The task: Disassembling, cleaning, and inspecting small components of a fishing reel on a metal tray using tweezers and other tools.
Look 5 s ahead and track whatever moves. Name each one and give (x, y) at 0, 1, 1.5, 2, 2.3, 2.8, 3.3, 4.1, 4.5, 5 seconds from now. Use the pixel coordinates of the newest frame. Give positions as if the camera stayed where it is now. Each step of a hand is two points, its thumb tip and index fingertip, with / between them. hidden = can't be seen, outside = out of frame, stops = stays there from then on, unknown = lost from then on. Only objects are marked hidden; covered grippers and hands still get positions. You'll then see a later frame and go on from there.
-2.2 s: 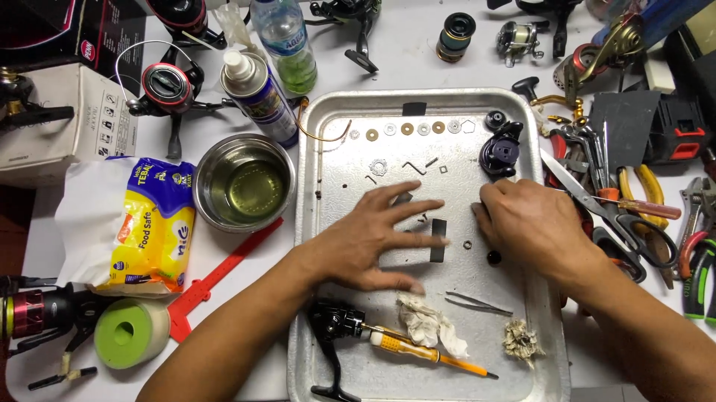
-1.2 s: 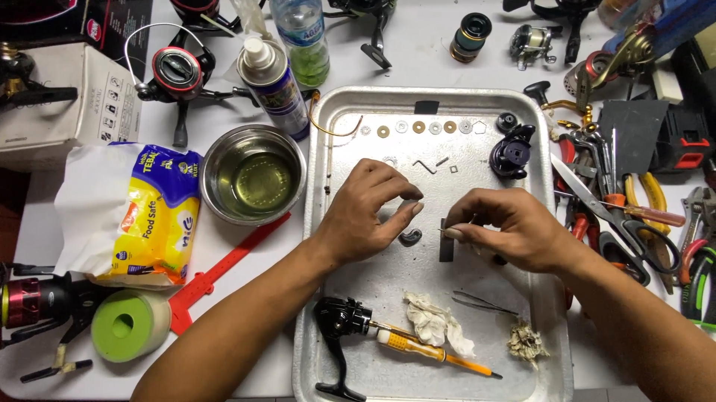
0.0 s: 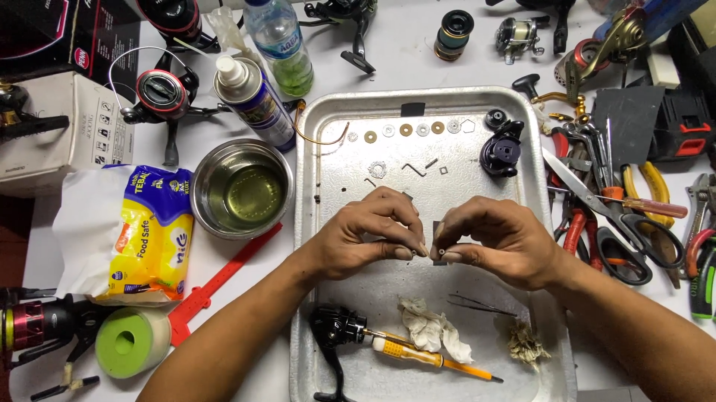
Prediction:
tiny metal line roller: (441, 252) (440, 259) (452, 221) hidden hidden hidden hidden hidden hidden hidden
left hand: (414, 255)/(423, 251) (415, 264)/(422, 259) (424, 264)/(429, 260) (414, 289)/(418, 281) (411, 285)/(416, 278) (412, 297)/(420, 285) (410, 297)/(417, 287) stops
right hand: (446, 254)/(438, 239) (444, 263)/(438, 242) (459, 222)/(452, 213) (449, 234)/(447, 225) (448, 230)/(450, 222) (437, 234)/(445, 232) (441, 236)/(446, 230) (441, 248)/(449, 240) (437, 242)/(449, 236) (439, 249)/(453, 245)

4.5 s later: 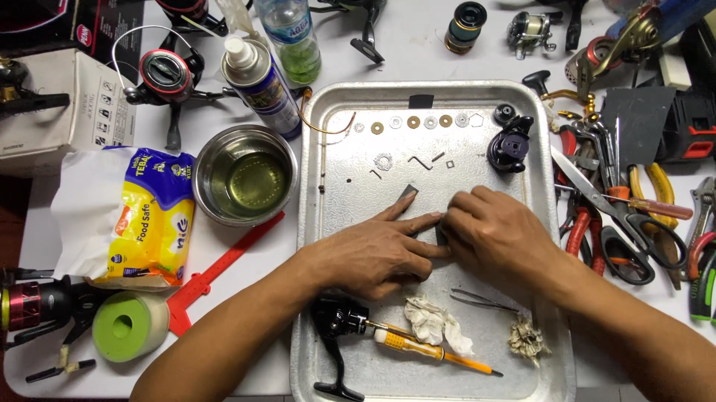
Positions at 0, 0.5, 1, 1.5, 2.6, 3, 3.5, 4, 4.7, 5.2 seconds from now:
right hand: (441, 235)/(454, 229) (443, 243)/(458, 238) (441, 232)/(459, 229) (443, 238)/(459, 234) (440, 244)/(456, 234) (441, 235)/(455, 227) (442, 240)/(455, 232) (444, 236)/(458, 227) (450, 242)/(459, 229) (458, 242)/(464, 225)

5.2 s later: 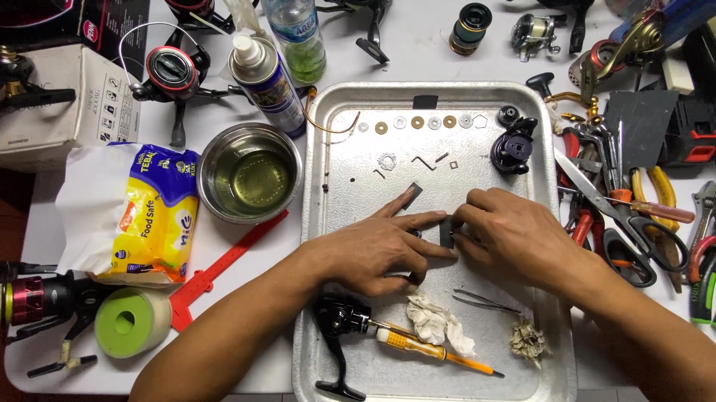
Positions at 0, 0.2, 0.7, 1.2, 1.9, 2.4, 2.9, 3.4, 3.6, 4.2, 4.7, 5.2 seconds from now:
right hand: (461, 243)/(467, 226) (461, 241)/(463, 226) (457, 241)/(463, 230) (456, 246)/(459, 235) (447, 246)/(458, 237) (450, 243)/(461, 233) (447, 241)/(460, 234) stops

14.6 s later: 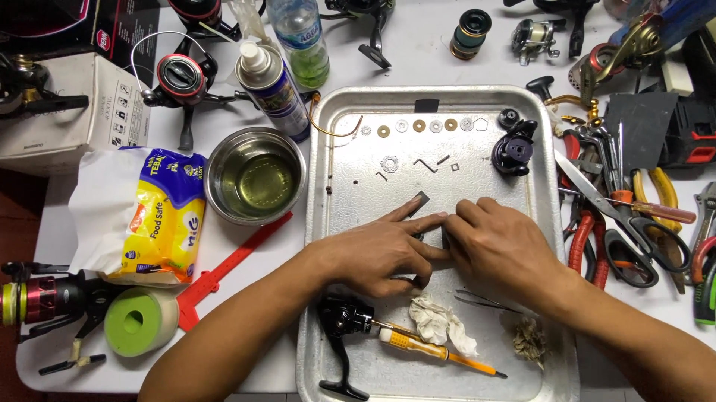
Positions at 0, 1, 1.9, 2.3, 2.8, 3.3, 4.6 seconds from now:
tiny metal line roller: hidden hidden (460, 225) (469, 232) (482, 241) hidden hidden
right hand: (444, 240)/(461, 238) (447, 239)/(460, 229) (466, 222)/(459, 225) (474, 212)/(464, 219) (481, 235)/(470, 246) (451, 243)/(460, 233) (472, 217)/(467, 220)

